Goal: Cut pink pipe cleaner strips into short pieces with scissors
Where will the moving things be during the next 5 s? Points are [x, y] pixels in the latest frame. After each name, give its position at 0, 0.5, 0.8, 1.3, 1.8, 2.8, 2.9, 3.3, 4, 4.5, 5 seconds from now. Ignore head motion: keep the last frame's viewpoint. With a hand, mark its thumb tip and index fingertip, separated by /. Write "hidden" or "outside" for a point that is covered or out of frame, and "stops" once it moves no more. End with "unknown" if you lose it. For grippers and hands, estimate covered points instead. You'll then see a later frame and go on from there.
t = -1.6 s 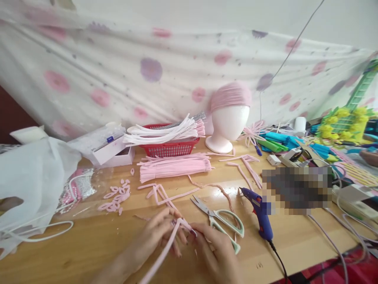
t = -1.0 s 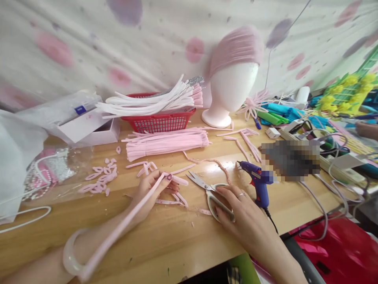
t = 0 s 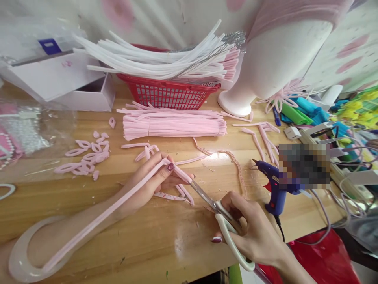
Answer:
white-handled scissors: [219, 210] [213, 203] [213, 202] [215, 180] [209, 189] [213, 186] [219, 185] [210, 189] stops
bent pink pipe cleaner: [149, 176] [145, 174] [144, 174] [136, 161] [142, 167] [139, 167] [138, 166] [141, 168] [142, 169] [143, 176] [145, 177]
left hand: [175, 165]/[170, 169] [173, 160]/[168, 164] [172, 160]/[168, 164] [165, 147]/[160, 152] [172, 152]/[167, 158] [168, 151]/[164, 157] [167, 151]/[164, 157] [172, 154]/[166, 159] [174, 155]/[168, 163] [170, 159]/[168, 164] [171, 162]/[171, 166]
right hand: [215, 227]/[228, 221] [209, 218]/[224, 217] [209, 215]/[225, 216] [209, 193]/[224, 192] [207, 199]/[222, 200] [210, 194]/[223, 197] [211, 194]/[225, 196] [206, 201]/[221, 200] [207, 198]/[222, 202] [210, 197]/[222, 198] [214, 196]/[221, 198]

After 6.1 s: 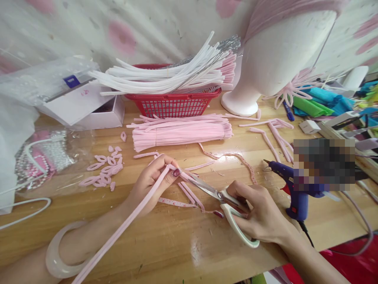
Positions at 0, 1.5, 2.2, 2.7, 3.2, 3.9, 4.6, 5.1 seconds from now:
white-handled scissors: [223, 198] [223, 201] [228, 196] [222, 197] [227, 194] [223, 201] [236, 186] [242, 203]
bent pink pipe cleaner: [155, 185] [153, 184] [153, 185] [156, 188] [156, 187] [156, 186] [149, 176] [141, 180]
left hand: [178, 171]/[177, 173] [177, 169]/[175, 173] [178, 169]/[176, 173] [179, 172]/[177, 177] [179, 171]/[176, 175] [180, 171]/[179, 175] [174, 163]/[171, 168] [168, 162]/[166, 163]
right hand: [223, 211]/[236, 209] [222, 214]/[235, 211] [225, 206]/[237, 207] [225, 206]/[236, 208] [225, 202]/[238, 206] [220, 217]/[235, 213] [228, 194]/[245, 196] [252, 212]/[259, 215]

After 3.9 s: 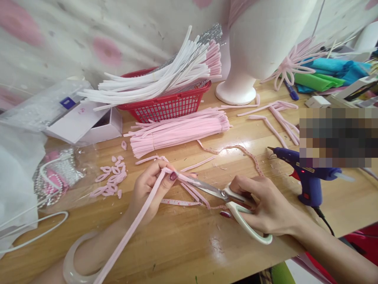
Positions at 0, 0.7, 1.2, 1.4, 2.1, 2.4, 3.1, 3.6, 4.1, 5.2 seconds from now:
white-handled scissors: [226, 196] [237, 179] [247, 196] [245, 194] [218, 172] [226, 183] [225, 187] [223, 198] [227, 195] [231, 176]
bent pink pipe cleaner: [154, 190] [147, 181] [141, 186] [141, 190] [146, 186] [151, 191] [143, 185] [148, 196] [146, 193] [164, 152]
left hand: [176, 172]/[176, 176] [170, 165]/[168, 170] [164, 165]/[163, 166] [164, 167]/[165, 171] [178, 173]/[174, 175] [178, 178]/[178, 175] [172, 177]/[167, 175] [179, 187]/[173, 181] [178, 184]/[172, 181] [175, 173]/[174, 170]
right hand: [226, 212]/[240, 206] [231, 188]/[248, 189] [258, 204]/[266, 206] [259, 202]/[266, 204] [214, 178]/[219, 180] [216, 201]/[229, 189] [220, 199]/[232, 196] [219, 209]/[237, 206] [224, 202]/[242, 204] [218, 188]/[233, 185]

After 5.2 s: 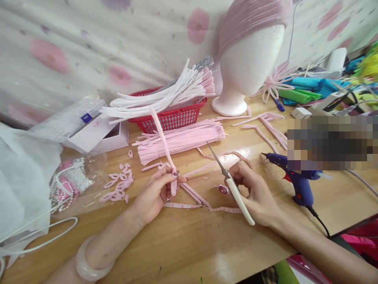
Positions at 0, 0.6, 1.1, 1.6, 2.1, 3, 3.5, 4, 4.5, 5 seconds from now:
white-handled scissors: [228, 177] [227, 176] [236, 171] [219, 193] [230, 183] [224, 189] [221, 197] [220, 196] [224, 193] [223, 192]
bent pink pipe cleaner: [169, 158] [187, 181] [178, 160] [169, 156] [187, 181] [161, 159] [165, 160] [169, 156] [176, 148] [176, 149]
left hand: [179, 176]/[177, 174] [178, 174]/[182, 167] [178, 171]/[174, 159] [172, 170]/[164, 156] [182, 192]/[183, 181] [169, 170]/[159, 153] [171, 174]/[160, 160] [179, 170]/[160, 163] [186, 163]/[167, 157] [186, 163]/[167, 158]
right hand: [217, 189]/[231, 186] [217, 188]/[231, 186] [225, 180]/[237, 182] [215, 204]/[231, 201] [222, 192]/[237, 192] [219, 200]/[233, 197] [218, 209]/[237, 206] [218, 209]/[236, 205] [220, 202]/[239, 202] [223, 199]/[241, 202]

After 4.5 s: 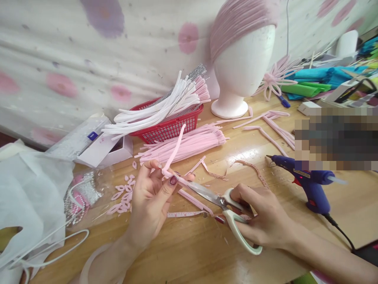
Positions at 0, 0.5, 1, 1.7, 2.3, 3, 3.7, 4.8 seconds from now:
white-handled scissors: [224, 203] [223, 202] [225, 201] [223, 198] [223, 197] [225, 204] [224, 205] [229, 177]
bent pink pipe cleaner: [169, 163] [169, 163] [164, 160] [170, 165] [170, 165] [172, 163] [174, 165] [163, 151]
left hand: [178, 177]/[162, 171] [179, 177]/[162, 172] [172, 172]/[159, 170] [178, 176]/[165, 179] [175, 175]/[166, 176] [178, 174]/[171, 172] [181, 174]/[171, 177] [166, 163]/[161, 159]
right hand: [221, 213]/[240, 213] [224, 210]/[243, 213] [225, 207]/[242, 209] [228, 203]/[235, 205] [230, 200]/[240, 208] [217, 226]/[238, 215] [217, 227]/[240, 217] [240, 187]/[240, 185]

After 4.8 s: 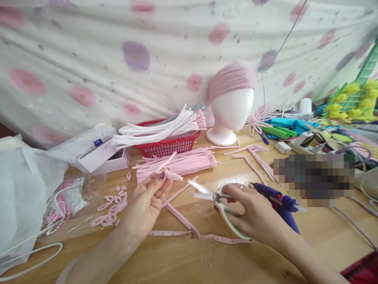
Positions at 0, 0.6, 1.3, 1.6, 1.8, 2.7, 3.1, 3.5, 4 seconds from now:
white-handled scissors: [217, 197] [208, 208] [205, 214] [202, 213] [201, 212] [211, 213] [214, 217] [213, 216] [214, 213]
bent pink pipe cleaner: [164, 166] [163, 171] [169, 174] [168, 173] [168, 174] [167, 173] [169, 175] [169, 175] [166, 174]
left hand: [164, 176]/[161, 172] [170, 177]/[170, 175] [176, 181]/[173, 181] [174, 182]/[171, 181] [174, 183]/[171, 182] [174, 180]/[171, 183] [176, 183]/[174, 187] [176, 183]/[173, 188] [172, 181]/[173, 184]
right hand: [227, 208]/[226, 206] [210, 214]/[203, 234] [207, 222]/[207, 241] [205, 223]/[206, 238] [203, 222]/[202, 236] [203, 228]/[222, 231] [211, 229]/[230, 232] [211, 226]/[231, 231] [212, 223]/[231, 229]

